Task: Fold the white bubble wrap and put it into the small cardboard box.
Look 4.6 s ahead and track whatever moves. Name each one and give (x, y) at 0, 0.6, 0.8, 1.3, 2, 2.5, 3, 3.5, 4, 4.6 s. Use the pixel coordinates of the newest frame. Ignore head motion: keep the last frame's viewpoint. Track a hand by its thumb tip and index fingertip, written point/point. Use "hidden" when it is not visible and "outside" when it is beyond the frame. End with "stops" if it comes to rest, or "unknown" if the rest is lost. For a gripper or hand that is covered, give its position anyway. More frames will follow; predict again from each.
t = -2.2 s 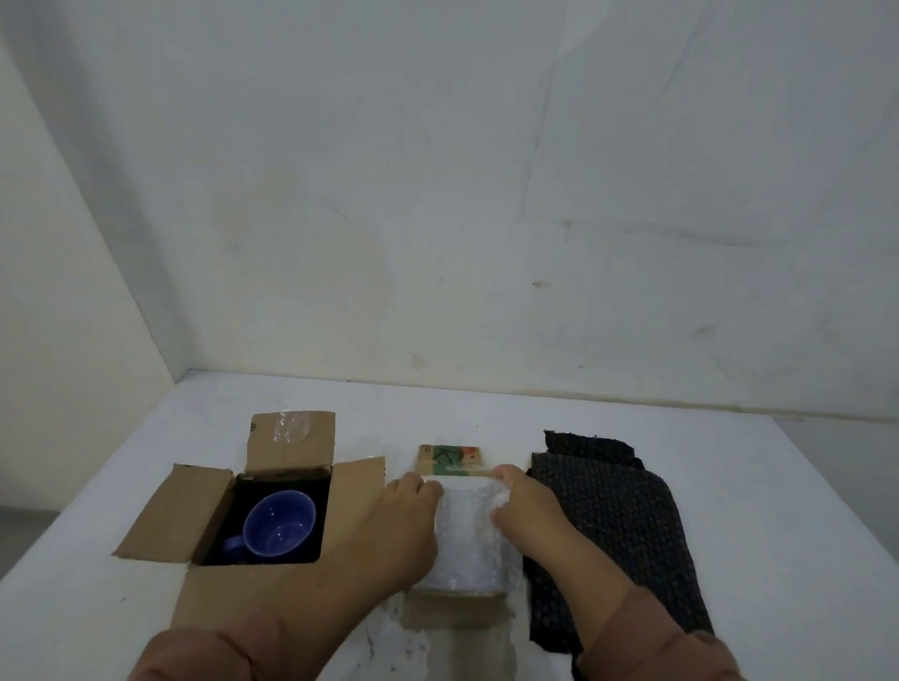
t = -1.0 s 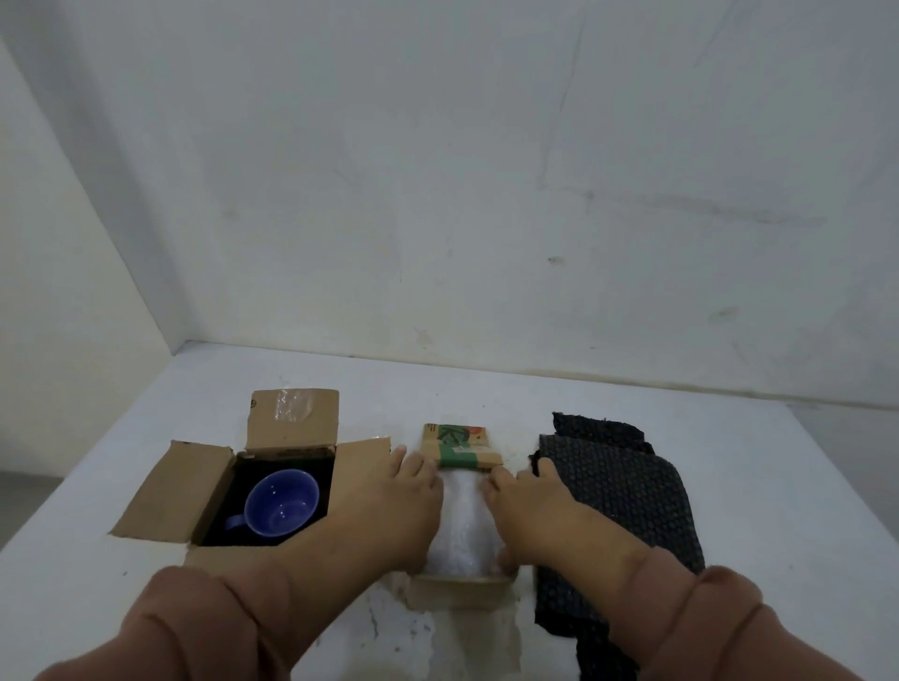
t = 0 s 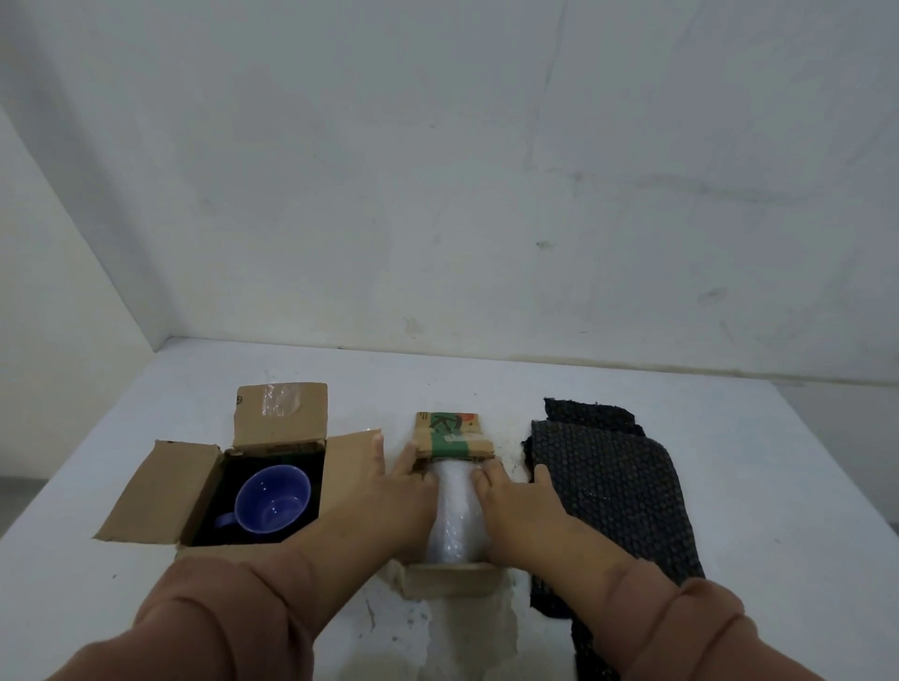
small cardboard box: (452, 536) (452, 536) (452, 536) (452, 536) (462, 524) (466, 515) (462, 514) (463, 511) (464, 510) (467, 522)
left hand: (421, 526)/(439, 465) (430, 533)/(450, 454) (413, 530)/(435, 454) (444, 543)/(446, 451) (438, 542)/(420, 462) (445, 518)/(427, 473) (499, 489)/(496, 455) (492, 500)/(488, 467) (496, 501)/(492, 470) (429, 509)/(439, 460)
right hand: (488, 533)/(474, 461) (480, 539)/(468, 454) (491, 548)/(473, 460) (456, 543)/(454, 449) (510, 440)/(506, 433) (492, 446)/(487, 420) (494, 447)/(483, 433) (492, 442)/(483, 432) (493, 442)/(483, 432) (506, 478)/(505, 493)

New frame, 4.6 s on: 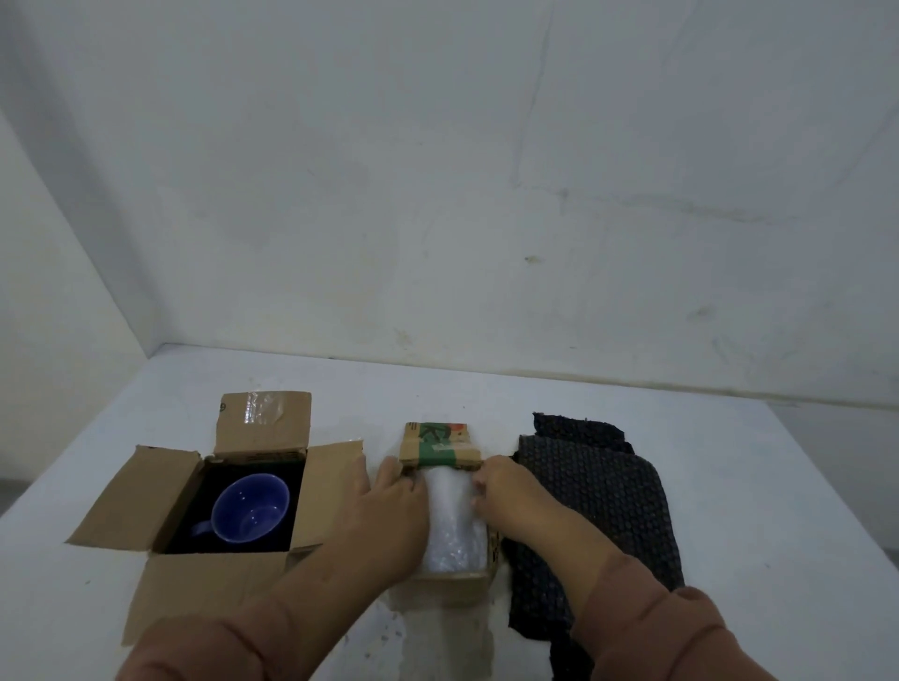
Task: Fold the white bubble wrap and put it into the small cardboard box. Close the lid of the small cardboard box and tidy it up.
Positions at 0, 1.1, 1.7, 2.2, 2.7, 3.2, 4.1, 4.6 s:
left hand: (407, 522)/(421, 472) (414, 560)/(398, 482) (398, 516)/(402, 477) (406, 528)/(401, 480) (419, 570)/(410, 489) (418, 583)/(409, 493) (416, 587)/(409, 508) (407, 576)/(433, 492)
right hand: (487, 492)/(486, 508) (481, 468)/(475, 461) (493, 521)/(473, 484) (465, 549)/(494, 487) (438, 575)/(473, 499) (418, 619)/(479, 544) (427, 600)/(474, 545) (495, 579)/(498, 501)

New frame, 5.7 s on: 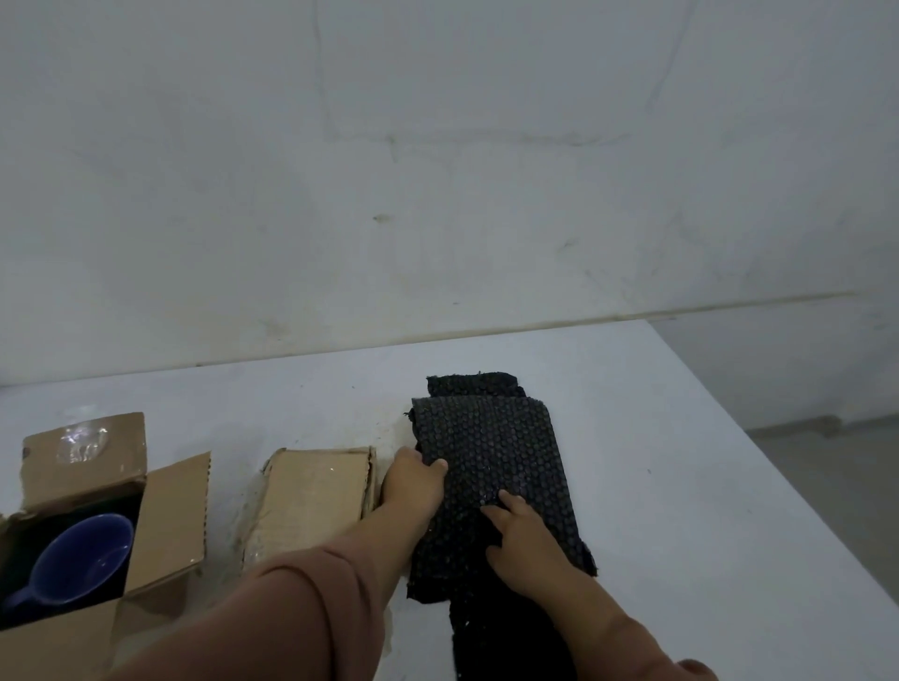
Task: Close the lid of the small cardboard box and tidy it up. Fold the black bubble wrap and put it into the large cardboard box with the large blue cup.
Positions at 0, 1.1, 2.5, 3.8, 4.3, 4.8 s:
dark grey-black bubble wrap sheet: (492, 484) (418, 474) outside (14, 543) (57, 605) (86, 602)
left hand: (441, 458)/(429, 466) (378, 393)/(371, 399) outside outside (5, 604)/(58, 583) (33, 604)/(77, 600)
right hand: (487, 536)/(480, 492) (486, 452)/(489, 447) outside (63, 522)/(35, 495) (106, 555)/(87, 575) (121, 554)/(136, 557)

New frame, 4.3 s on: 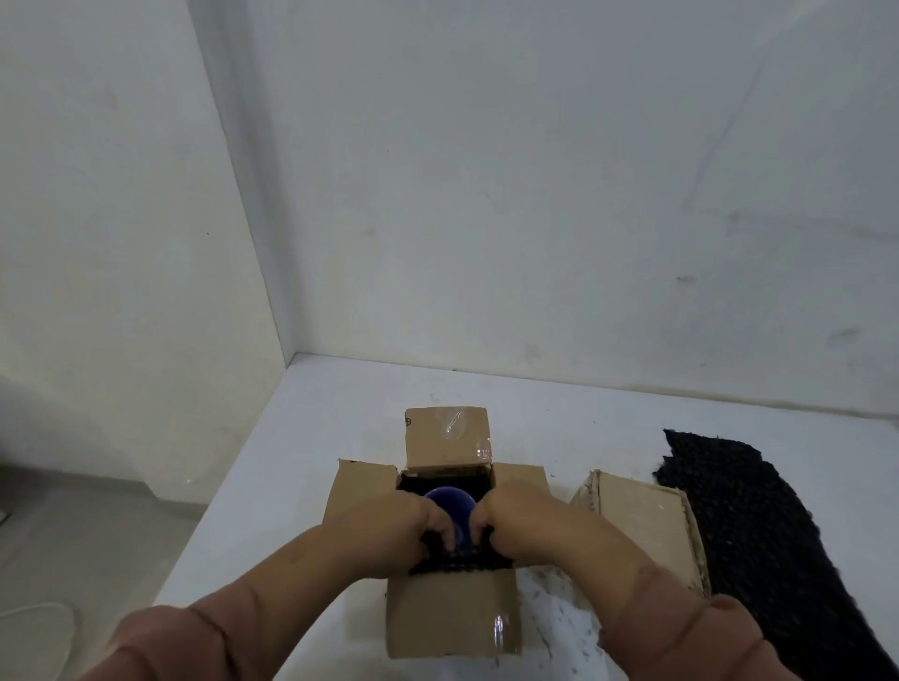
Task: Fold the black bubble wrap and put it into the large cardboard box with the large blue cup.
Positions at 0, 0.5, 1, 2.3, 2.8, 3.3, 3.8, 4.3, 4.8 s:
black bubble wrap sheet: (768, 548) (768, 548) (768, 548) (768, 548) (768, 548) (768, 548) (768, 548) (761, 567) (765, 568)
left hand: (419, 544)/(458, 540) (434, 551)/(454, 557) (432, 549)/(454, 540) (451, 525)/(470, 531) (435, 543)/(427, 543) (503, 494)/(505, 504) (778, 594)/(791, 576) (741, 552)/(714, 548) (747, 531)/(702, 515)
right hand: (496, 527)/(471, 539) (484, 528)/(481, 533) (493, 532)/(469, 529) (527, 484)/(499, 485) (488, 530)/(477, 518) (530, 502)/(509, 497) (785, 605)/(762, 570) (774, 618)/(751, 570) (775, 621)/(748, 579)

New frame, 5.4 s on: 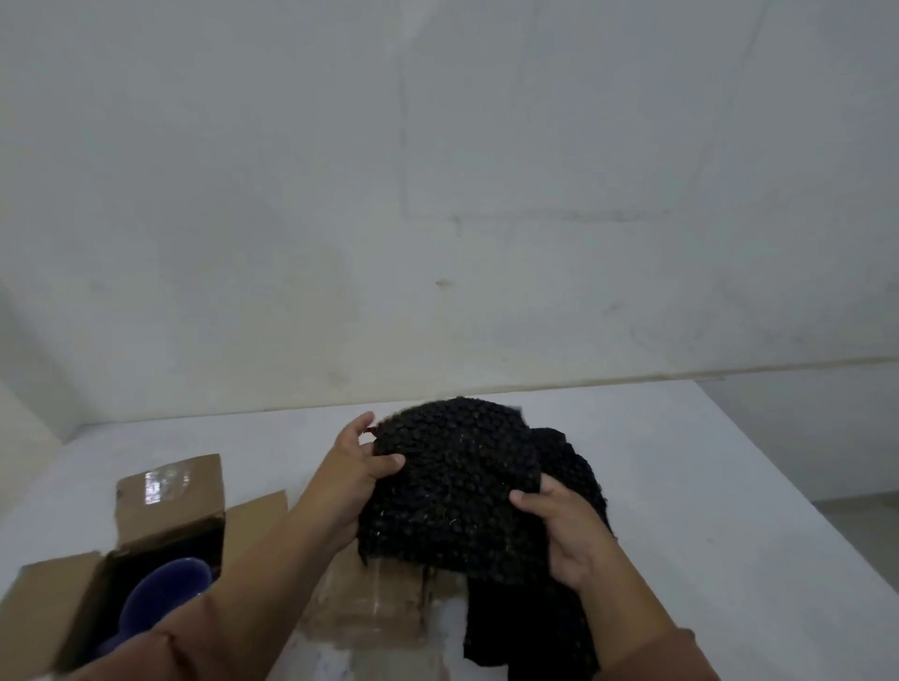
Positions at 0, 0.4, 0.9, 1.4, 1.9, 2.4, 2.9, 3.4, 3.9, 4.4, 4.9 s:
black bubble wrap sheet: (457, 489) (329, 508) (202, 508) (125, 533) (128, 527) (111, 563) (122, 579) (123, 572) (127, 573) (129, 572) hidden
left hand: (402, 461)/(379, 412) (220, 476)/(250, 448) (182, 489)/(200, 474) (63, 495)/(89, 500) (59, 533)/(67, 525) (79, 598)/(95, 581) (111, 607)/(140, 585) (90, 615)/(106, 607) (98, 619)/(109, 612) (99, 624)/(105, 621) (347, 525)/(374, 515)
right hand: (506, 503)/(497, 484) (416, 441)/(398, 461) (198, 458)/(252, 432) (136, 475)/(140, 480) (182, 508)/(121, 509) (144, 536)/(117, 534) (132, 566)/(128, 562) (139, 571)/(142, 577) (154, 571)/(138, 576) (157, 567)/(137, 568) (429, 464)/(413, 456)

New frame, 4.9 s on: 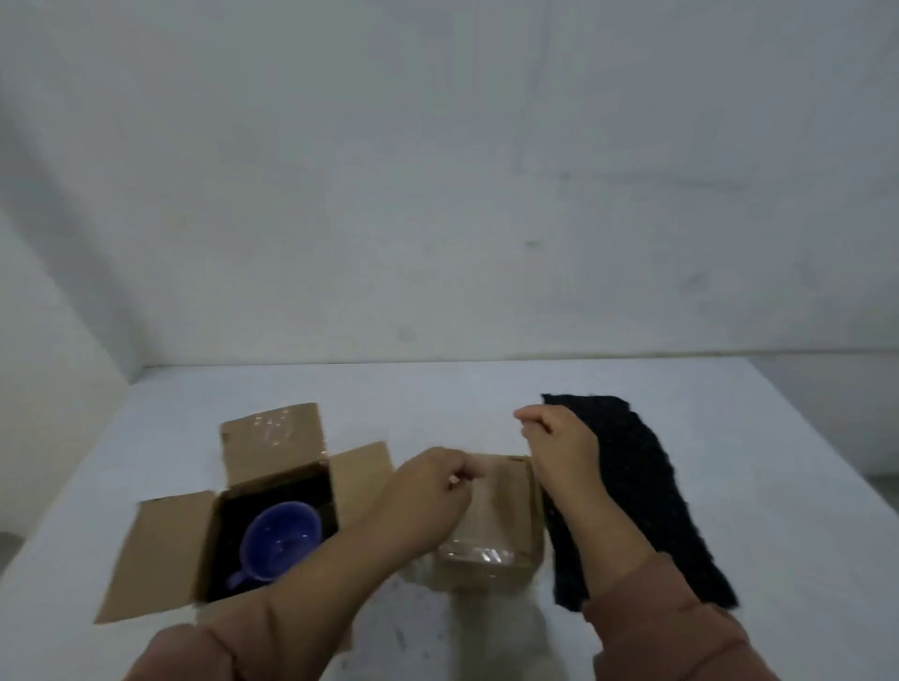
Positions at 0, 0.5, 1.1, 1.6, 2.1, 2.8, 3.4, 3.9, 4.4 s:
black bubble wrap sheet: (632, 498) (618, 504) (623, 476) (500, 438) (339, 456) (269, 457) (280, 469) (286, 492) (291, 483)
left hand: (463, 478)/(486, 470) (574, 514)/(576, 512) (624, 471)/(605, 471) (451, 426)/(432, 355) (329, 428)/(321, 429) (240, 468)/(263, 429) (247, 477)/(253, 464) (266, 514)/(282, 490) (258, 498)/(265, 500)
right hand: (529, 424)/(512, 415) (620, 548)/(609, 510) (652, 494)/(655, 478) (561, 429)/(566, 364) (372, 379)/(365, 359) (316, 431)/(273, 403) (299, 456)/(292, 462) (303, 506)/(295, 502) (306, 498)/(299, 499)

